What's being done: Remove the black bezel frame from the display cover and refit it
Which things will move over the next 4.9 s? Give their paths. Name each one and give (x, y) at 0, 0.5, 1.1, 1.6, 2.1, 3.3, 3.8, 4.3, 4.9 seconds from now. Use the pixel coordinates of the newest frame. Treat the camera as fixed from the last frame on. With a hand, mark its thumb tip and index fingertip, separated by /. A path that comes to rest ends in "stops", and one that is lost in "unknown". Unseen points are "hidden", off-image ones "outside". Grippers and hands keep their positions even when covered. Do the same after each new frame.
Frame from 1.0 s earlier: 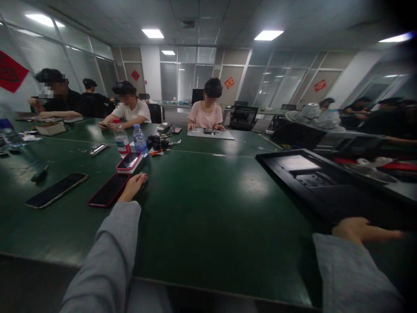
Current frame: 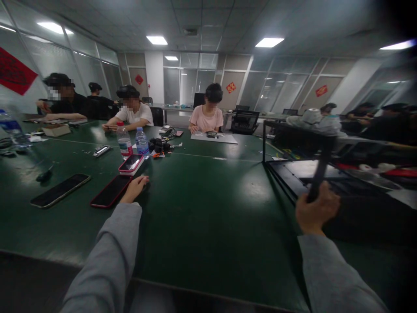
black bezel frame: (296, 165) (219, 167) (197, 171) (193, 162) (200, 161) (196, 162) stops
left hand: (147, 178)/(148, 178) (153, 178)/(144, 169) (147, 174)/(150, 177) (147, 172)/(148, 176) (152, 171)/(149, 182) (150, 172)/(147, 181) stops
right hand: (296, 193)/(308, 182) (268, 187)/(278, 177) (246, 188)/(249, 182) (243, 182)/(243, 185) (247, 180)/(247, 181) (242, 177)/(240, 179) (242, 177)/(240, 179) (246, 176)/(244, 179) (245, 176)/(244, 179)

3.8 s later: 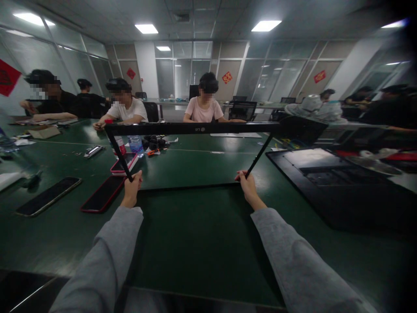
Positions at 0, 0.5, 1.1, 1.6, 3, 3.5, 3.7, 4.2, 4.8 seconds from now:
black bezel frame: (192, 157) (192, 157) (192, 157) (191, 158) (189, 176) (188, 177) (189, 167) (193, 156) (191, 154)
left hand: (142, 172)/(140, 181) (143, 171)/(138, 181) (142, 172)/(139, 181) (141, 173)/(139, 181) (142, 182)/(139, 181) (141, 181)/(139, 179) (141, 177)/(138, 172) (138, 172)/(133, 165) (142, 176)/(139, 171)
right hand: (240, 170)/(239, 173) (244, 170)/(243, 172) (244, 170)/(243, 172) (239, 171)/(240, 173) (239, 180)/(237, 177) (238, 180)/(237, 177) (242, 176)/(240, 170) (248, 172)/(250, 167) (242, 177)/(245, 167)

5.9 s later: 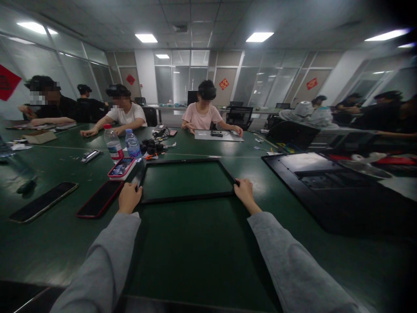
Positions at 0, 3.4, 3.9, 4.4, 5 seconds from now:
black bezel frame: (187, 180) (194, 160) (200, 167) (199, 173) (195, 174)
black display cover: (330, 188) hidden (198, 176) stops
left hand: (141, 186)/(138, 184) (152, 191)/(148, 188) (167, 197)/(162, 192) (171, 202)/(166, 198) (148, 186)/(142, 184)

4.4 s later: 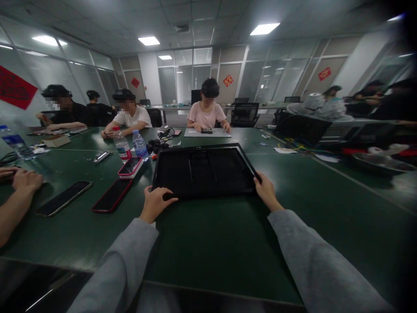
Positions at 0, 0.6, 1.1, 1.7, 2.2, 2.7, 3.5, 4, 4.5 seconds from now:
black bezel frame: (203, 170) (200, 172) (200, 172) (197, 173) (195, 174) stops
black display cover: (203, 171) (203, 171) (201, 172) (197, 174) (195, 175) (195, 173) (194, 175) stops
left hand: (177, 198)/(172, 194) (155, 183)/(149, 181) (154, 183)/(150, 180) (150, 183)/(147, 178) (149, 181)/(144, 178) (174, 182)/(175, 172) (144, 177)/(144, 177) (110, 175)/(121, 168) (150, 177)/(148, 173)
right hand: (255, 178)/(253, 172) (250, 180)/(249, 173) (250, 180)/(250, 175) (247, 182)/(247, 172) (244, 180)/(244, 171) (224, 184)/(220, 174) (243, 178)/(245, 171) (269, 172)/(265, 170) (241, 178)/(241, 170)

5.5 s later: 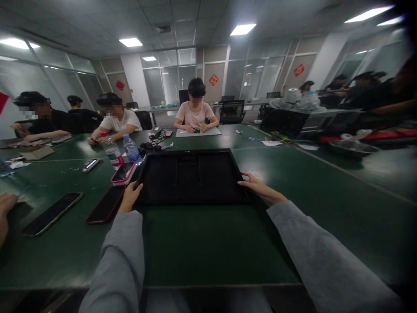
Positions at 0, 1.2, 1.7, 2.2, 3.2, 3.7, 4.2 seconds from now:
black bezel frame: (190, 177) hidden hidden hidden (195, 156) (192, 161) (196, 158)
black display cover: (190, 177) hidden hidden (321, 168) stops
left hand: (143, 183)/(140, 181) (143, 180)/(144, 182) (143, 180)/(145, 182) (144, 181)/(145, 181) (150, 177)/(149, 178) (144, 180)/(140, 180) (143, 178)/(140, 178)

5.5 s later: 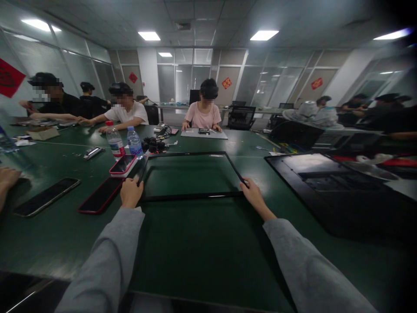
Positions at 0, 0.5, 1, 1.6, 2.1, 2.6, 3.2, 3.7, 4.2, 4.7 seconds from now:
black bezel frame: (192, 176) (197, 176) (197, 168) (194, 160) (196, 162) (196, 160) (195, 176) stops
left hand: (142, 182)/(140, 180) (156, 182)/(153, 177) (150, 179)/(142, 173) (137, 172)/(133, 181) (145, 173)/(143, 183) (144, 171)/(145, 181) (148, 182)/(146, 183) stops

